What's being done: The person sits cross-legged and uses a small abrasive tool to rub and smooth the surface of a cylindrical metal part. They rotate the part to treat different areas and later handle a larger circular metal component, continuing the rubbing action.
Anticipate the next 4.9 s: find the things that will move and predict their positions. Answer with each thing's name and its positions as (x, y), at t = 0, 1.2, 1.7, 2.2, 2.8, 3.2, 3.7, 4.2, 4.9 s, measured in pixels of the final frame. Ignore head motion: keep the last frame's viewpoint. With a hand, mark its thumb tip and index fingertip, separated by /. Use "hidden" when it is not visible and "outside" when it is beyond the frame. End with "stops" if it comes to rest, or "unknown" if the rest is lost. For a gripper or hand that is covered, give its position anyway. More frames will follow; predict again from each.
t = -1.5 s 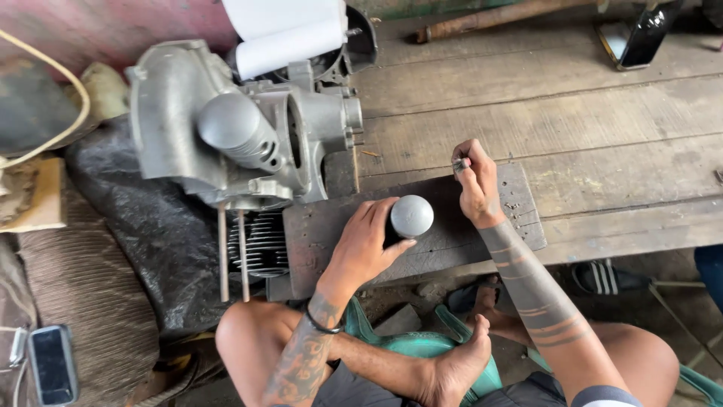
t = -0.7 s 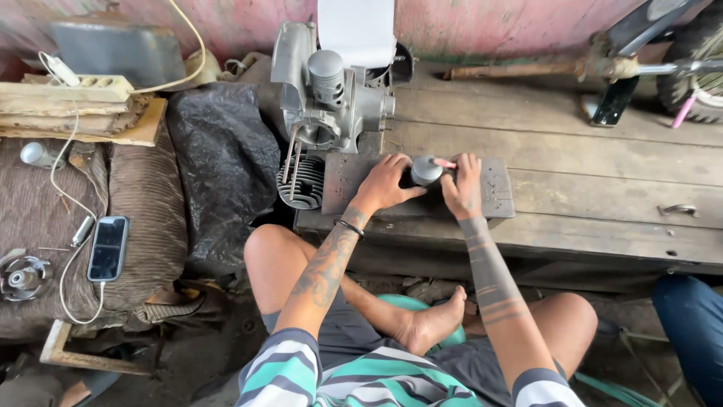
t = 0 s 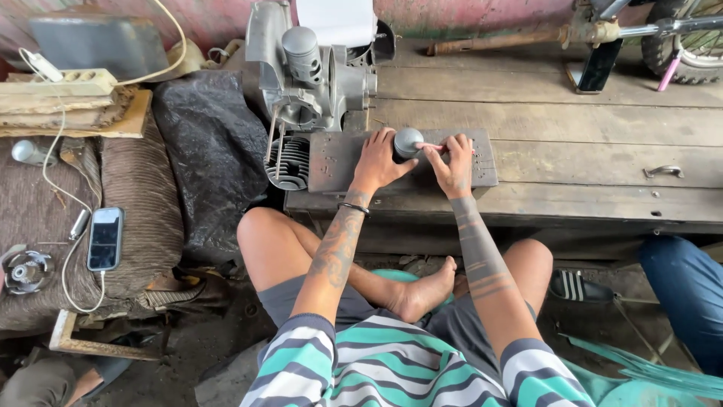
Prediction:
left hand: (418, 164)/(398, 142) (415, 156)/(393, 132) (413, 157)/(391, 131) (415, 157)/(393, 131) (412, 157)/(392, 130) (413, 156)/(391, 131) (412, 158)/(391, 132) (412, 158)/(393, 132) (402, 166)/(397, 131)

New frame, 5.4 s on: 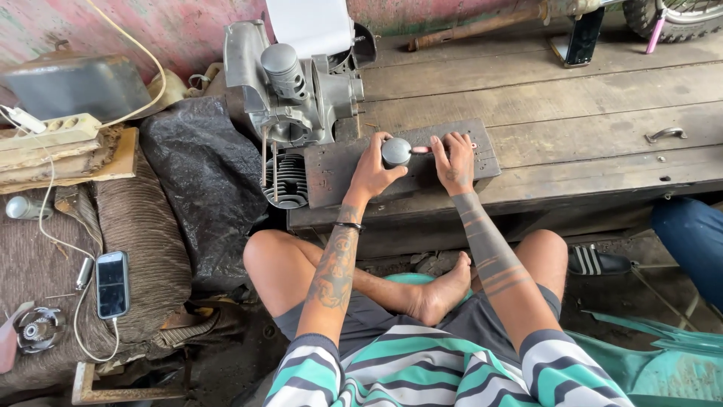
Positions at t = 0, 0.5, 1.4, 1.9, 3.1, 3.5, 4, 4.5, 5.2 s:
right hand: (432, 139)/(443, 155) (422, 149)/(437, 151) (422, 149)/(440, 152) (421, 153)/(438, 156) (422, 150)/(440, 153) (420, 156)/(438, 157) stops

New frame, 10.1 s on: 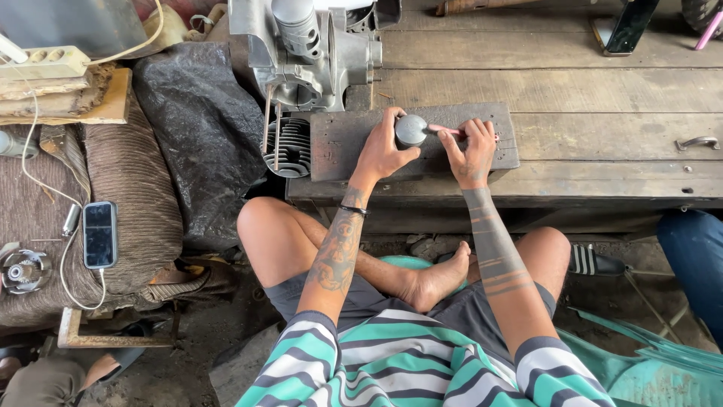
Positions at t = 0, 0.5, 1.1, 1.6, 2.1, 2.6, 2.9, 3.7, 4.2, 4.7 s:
small metal piston: (410, 131) (411, 131) (411, 131) (410, 130) (407, 136) (409, 149) (424, 131) (436, 129) (438, 86) (436, 90)
small pink-handled brush: (446, 130) (446, 134) (444, 137) (444, 136) (446, 133) (445, 133) (455, 132) (461, 129) (468, 76) (445, 64)
left hand: (418, 154)/(404, 120) (416, 154)/(405, 120) (417, 152)/(405, 119) (416, 152)/(404, 118) (415, 159)/(397, 119) (407, 175)/(390, 140) (427, 156)/(409, 120) (428, 160)/(417, 128) (425, 142)/(410, 116) (428, 139)/(420, 123)
right hand: (438, 134)/(458, 139) (436, 140)/(458, 143) (435, 142)/(456, 143) (437, 141)/(456, 142) (440, 137)/(456, 140) (439, 139)/(456, 142) (433, 148)/(461, 134) (427, 148)/(460, 131) (436, 94)/(464, 74) (433, 93)/(454, 74)

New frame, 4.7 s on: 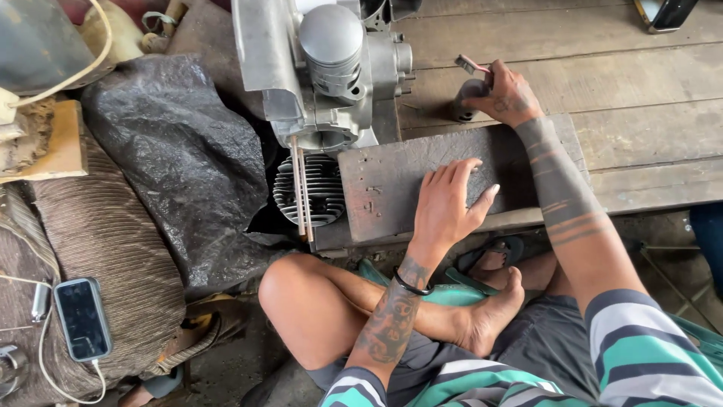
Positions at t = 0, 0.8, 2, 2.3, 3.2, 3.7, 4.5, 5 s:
small pink-handled brush: (477, 67) (526, 129) (501, 125) (498, 127) (504, 130) (510, 125) (506, 125) (514, 131)
round finned cylinder head: (308, 191) (308, 191) (260, 205) (141, 301) (463, 173) (462, 169) (461, 173) (463, 176)
left hand: (493, 189)/(478, 165) (420, 255)/(421, 251) (256, 218)/(232, 214) (141, 318)/(105, 305) (447, 189)/(467, 145) (440, 189)/(474, 181) (448, 213)/(475, 193) (454, 192)/(418, 139)
right hand: (464, 103)/(487, 77) (518, 135)/(533, 137) (505, 131)/(515, 133) (504, 134)/(513, 133) (509, 137)/(517, 135) (516, 133)/(525, 131) (510, 134)/(519, 128) (518, 139)/(524, 134)

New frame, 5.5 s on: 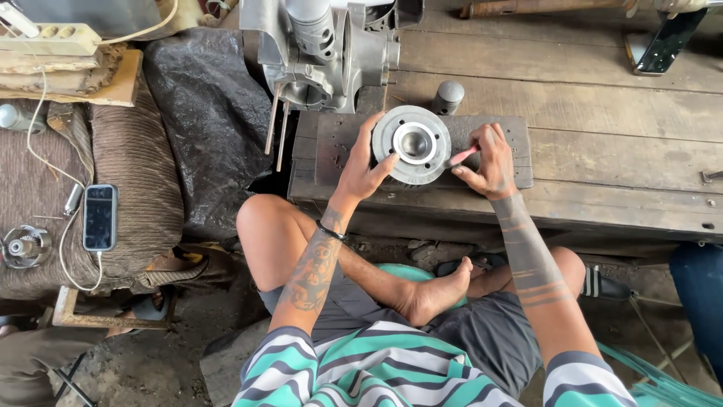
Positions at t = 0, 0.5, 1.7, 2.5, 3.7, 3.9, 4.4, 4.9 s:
small pink-handled brush: (464, 155) (469, 135) (447, 161) (460, 155) (450, 169) (451, 160) (456, 151) (455, 154)
left hand: (396, 156)/(383, 113) (399, 156)/(384, 114) (397, 156)/(382, 113) (409, 185)/(383, 118) (402, 173)/(377, 120) (398, 168)/(377, 119) (393, 162)/(371, 115) (412, 189)/(380, 117)
right hand: (452, 172)/(470, 146) (474, 139)/(487, 137) (448, 149)/(464, 154) (467, 134)/(474, 152) (452, 143)/(462, 162) (460, 137)/(468, 158) (469, 132)/(475, 157) (470, 134)/(476, 159)

